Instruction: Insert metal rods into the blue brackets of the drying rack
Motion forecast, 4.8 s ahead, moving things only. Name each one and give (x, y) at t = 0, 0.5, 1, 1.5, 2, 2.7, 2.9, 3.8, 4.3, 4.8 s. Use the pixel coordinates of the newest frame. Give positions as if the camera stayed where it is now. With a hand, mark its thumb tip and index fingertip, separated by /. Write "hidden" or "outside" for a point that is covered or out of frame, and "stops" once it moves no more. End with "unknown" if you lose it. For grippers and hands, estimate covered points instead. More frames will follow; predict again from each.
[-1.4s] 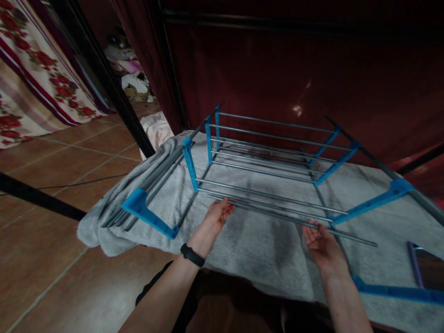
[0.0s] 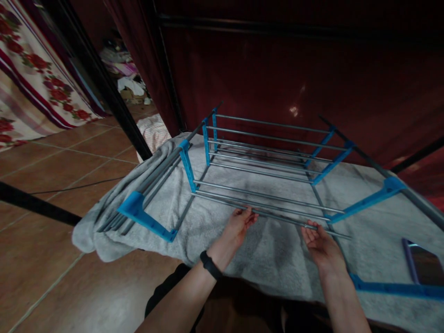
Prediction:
gray metal rod: (266, 214) (266, 215) (256, 202) (228, 177) (241, 114) (299, 205) (278, 206) (266, 213) (276, 215) (280, 218)
left hand: (253, 207)/(250, 211) (265, 210)/(262, 212) (274, 209)/(275, 208) (280, 215)/(286, 214) (248, 195)/(250, 187) (253, 210)/(255, 206) (244, 209)/(246, 206) (240, 213)/(240, 212) (233, 212)/(235, 211) (230, 213)/(232, 213)
right hand: (317, 228)/(316, 225) (318, 230)/(319, 228) (309, 229)/(311, 225) (287, 223)/(285, 219) (290, 223)/(288, 220) (303, 220)/(302, 216) (311, 219)/(309, 215) (347, 219)/(349, 219) (359, 224)/(360, 228) (369, 228)/(368, 234)

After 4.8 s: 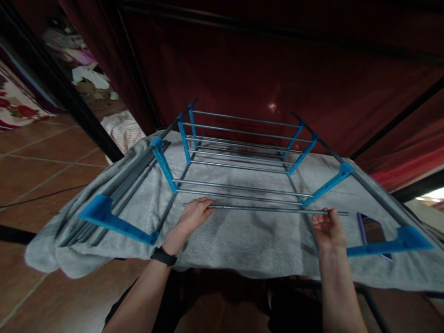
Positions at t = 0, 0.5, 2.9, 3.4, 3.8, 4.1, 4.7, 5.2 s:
gray metal rod: (260, 208) (257, 209) (245, 208) (243, 209) (240, 208) (242, 204) (235, 204) (233, 203)
left hand: (213, 209)/(215, 209) (199, 204)/(199, 203) (190, 193)/(190, 194) (195, 193)/(193, 195) (201, 197)/(196, 195) (208, 199)/(203, 195) (207, 201)/(204, 196) (205, 201)/(203, 196)
right hand: (331, 208)/(331, 213) (327, 213)/(328, 217) (316, 226)/(320, 215) (316, 228)/(323, 221) unknown

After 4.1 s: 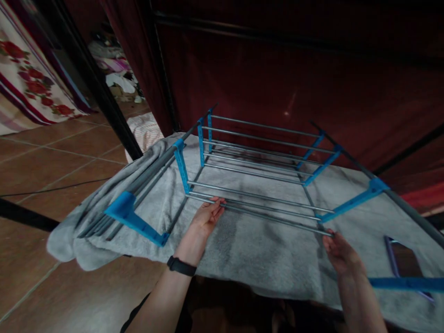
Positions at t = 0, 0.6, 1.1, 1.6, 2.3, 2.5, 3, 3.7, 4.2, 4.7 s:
gray metal rod: (255, 213) (248, 211) (246, 210) (242, 210) (253, 215) (250, 215) (248, 214) (244, 215) (242, 213) (241, 214)
left hand: (221, 203)/(217, 199) (220, 206)/(217, 200) (218, 205)/(217, 200) (221, 205)/(221, 203) (233, 210)/(227, 208) (235, 210)/(229, 208) (238, 211)/(233, 209) (240, 213)/(236, 210) (244, 214)/(240, 212) (246, 217)/(243, 213)
right hand: (333, 237)/(337, 236) (327, 228)/(333, 231) (325, 227)/(331, 228) (320, 223)/(325, 227) (285, 224)/(291, 224) (281, 223)/(285, 224) (278, 220)/(282, 223) (274, 222)/(278, 222) (268, 221)/(271, 221) (265, 221)/(267, 220)

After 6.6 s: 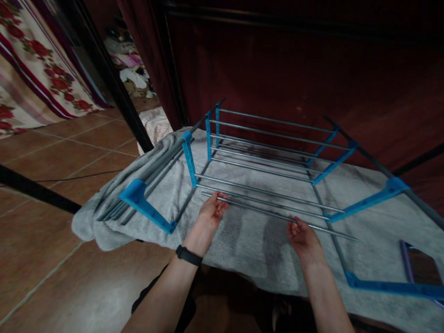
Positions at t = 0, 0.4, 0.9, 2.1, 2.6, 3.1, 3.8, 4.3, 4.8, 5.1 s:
gray metal rod: (272, 214) (273, 214) (274, 213) (275, 213) (269, 212) (265, 211) (265, 211) (257, 205) (249, 204) (241, 203)
left hand: (217, 192)/(220, 195) (201, 193)/(215, 192) (205, 192)/(211, 191) (221, 193)/(221, 194) (237, 202)/(232, 200) (238, 204)/(232, 200) (237, 201)/(232, 200) (228, 198)/(224, 196) (235, 200)/(231, 199) (240, 203)/(238, 201)
right hand: (294, 221)/(297, 218) (296, 221)/(299, 219) (296, 221)/(298, 218) (296, 214)/(297, 220) (289, 214)/(292, 217) (285, 217)/(291, 218) (283, 215)/(287, 216) (297, 217)/(301, 216) (296, 214)/(296, 215) (289, 215)/(291, 214)

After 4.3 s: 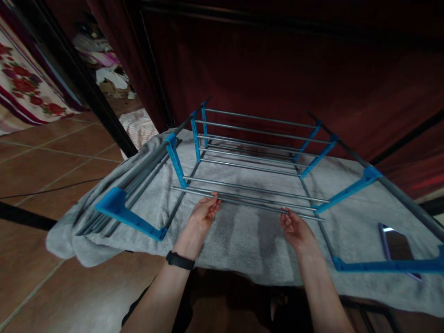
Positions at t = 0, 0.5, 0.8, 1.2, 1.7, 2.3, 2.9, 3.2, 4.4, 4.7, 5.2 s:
gray metal rod: (247, 203) (239, 203) (231, 203) (228, 201) (236, 203) (242, 203) (237, 197) (216, 188) (294, 176) (271, 183) (256, 197)
left hand: (218, 198)/(214, 197) (225, 200)/(220, 199) (231, 203)/(228, 201) (225, 202)/(221, 200) (231, 203)/(229, 201) (241, 203)/(240, 201) (253, 205)/(253, 203) (255, 208)/(257, 205) (233, 201)/(237, 195) (224, 201)/(229, 195) (221, 206)/(226, 203)
right hand: (286, 211)/(290, 210) (285, 208)/(285, 209) (278, 210)/(280, 209) (299, 211)/(302, 211) (314, 213)/(315, 215) (314, 224)/(316, 219) (305, 223)/(307, 220) (288, 218)/(289, 215) (278, 210)/(277, 209) (289, 207)/(288, 207) (304, 205)/(304, 200)

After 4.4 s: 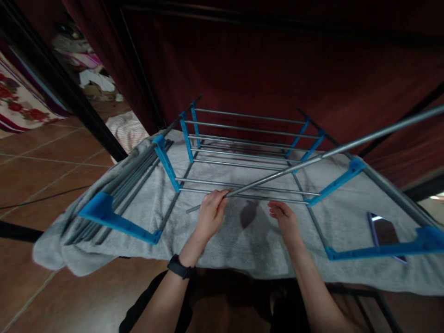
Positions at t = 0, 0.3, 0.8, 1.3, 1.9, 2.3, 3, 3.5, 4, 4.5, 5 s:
gray metal rod: (284, 172) (264, 180) (250, 195) (247, 201) (244, 203) (245, 206) (246, 210) (243, 213) (247, 217) (238, 208) (232, 202)
left hand: (226, 199)/(231, 193) (217, 200)/(223, 194) (215, 205)/(220, 202) (217, 207)/(222, 204) (230, 207)/(234, 204) (235, 211)/(239, 207) (245, 215)/(258, 205) (249, 218)/(262, 210) (252, 224)/(266, 215) (239, 215)/(249, 208) (244, 205)/(246, 202)
right hand: (271, 206)/(271, 205) (282, 203)/(281, 202) (296, 200)/(296, 194) (299, 197)/(300, 198) (285, 200)/(288, 200) (281, 200)/(286, 202) (280, 204)/(287, 207) (284, 211)/(286, 207) (288, 213)/(291, 210) (276, 208)/(281, 207) (278, 200)/(281, 202)

